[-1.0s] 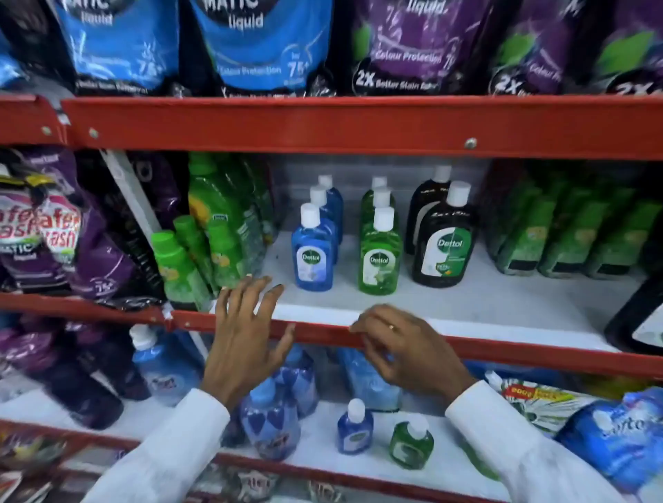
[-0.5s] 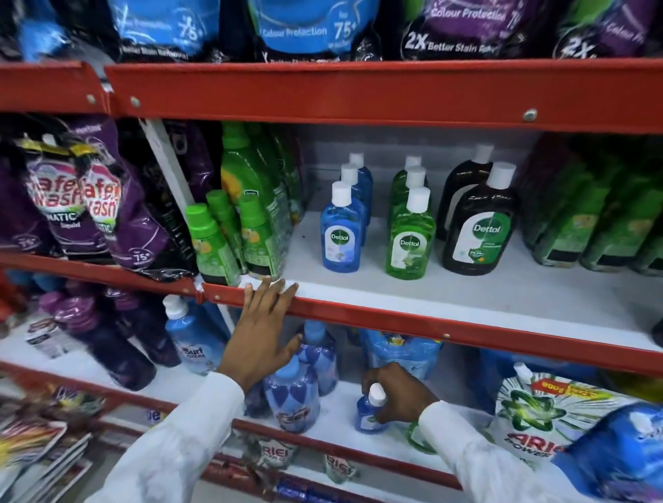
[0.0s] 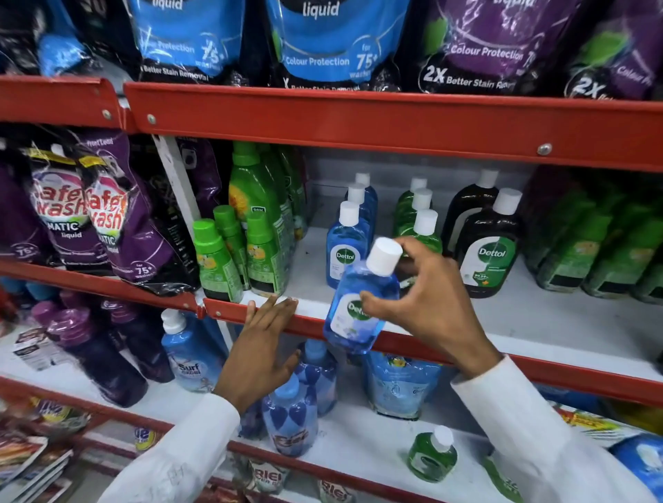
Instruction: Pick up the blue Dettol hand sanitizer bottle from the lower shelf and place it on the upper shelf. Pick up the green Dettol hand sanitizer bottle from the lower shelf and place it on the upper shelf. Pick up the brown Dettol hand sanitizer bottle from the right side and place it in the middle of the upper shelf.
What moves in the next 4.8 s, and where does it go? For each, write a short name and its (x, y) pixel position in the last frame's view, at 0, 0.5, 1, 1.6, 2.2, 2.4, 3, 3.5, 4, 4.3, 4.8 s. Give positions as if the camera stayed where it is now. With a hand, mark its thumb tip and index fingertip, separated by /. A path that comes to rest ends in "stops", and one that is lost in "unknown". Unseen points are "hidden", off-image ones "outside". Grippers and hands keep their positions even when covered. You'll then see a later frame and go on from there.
blue Dettol bottle: (360, 301) (337, 275) stops
green Dettol bottle: (432, 455) (432, 455) (432, 455) (436, 454) (451, 309) (426, 286) (413, 286) stops
large brown Dettol bottle: outside outside outside outside outside outside outside outside outside (562, 287) (524, 291)
left hand: (297, 351)/(295, 302) (294, 351)/(295, 298) (328, 355)/(324, 314) (364, 360)/(368, 322) (363, 364)/(372, 323) (362, 366)/(373, 322) (397, 379)/(404, 335) (454, 380)/(455, 344) (438, 374)/(441, 343) (432, 379)/(441, 340) (474, 360)/(470, 326)
right hand: (362, 303)/(375, 262) (331, 269)/(342, 231) (358, 285)/(371, 247) (435, 467)/(432, 438) (454, 315)/(465, 264) (422, 287)/(432, 236) (459, 296)/(486, 255) outside (588, 310)/outside (480, 297)/(547, 292) (493, 332)/(536, 296)

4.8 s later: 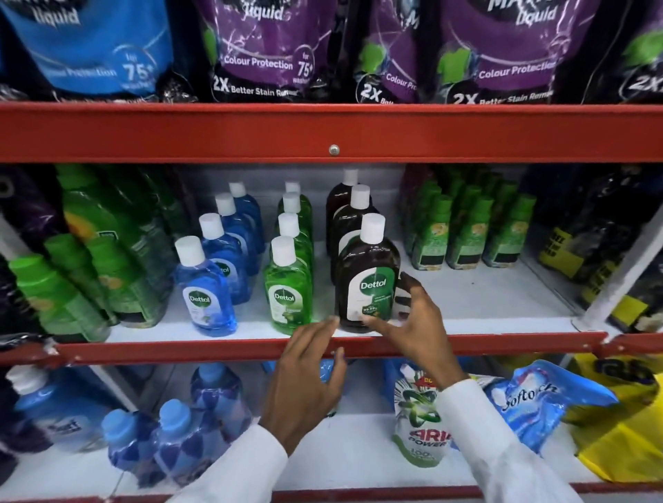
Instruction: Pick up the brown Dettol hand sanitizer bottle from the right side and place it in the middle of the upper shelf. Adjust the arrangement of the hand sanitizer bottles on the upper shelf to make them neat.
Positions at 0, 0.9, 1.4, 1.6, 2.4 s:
left hand: (341, 350)/(337, 318) (351, 314)/(342, 296) (277, 325)/(251, 289) (282, 320)/(272, 298) (227, 326)/(233, 311)
right hand: (362, 319)/(398, 279) (386, 321)/(393, 303) (313, 330)/(318, 300) (307, 316)/(306, 297) (305, 319)/(306, 306)

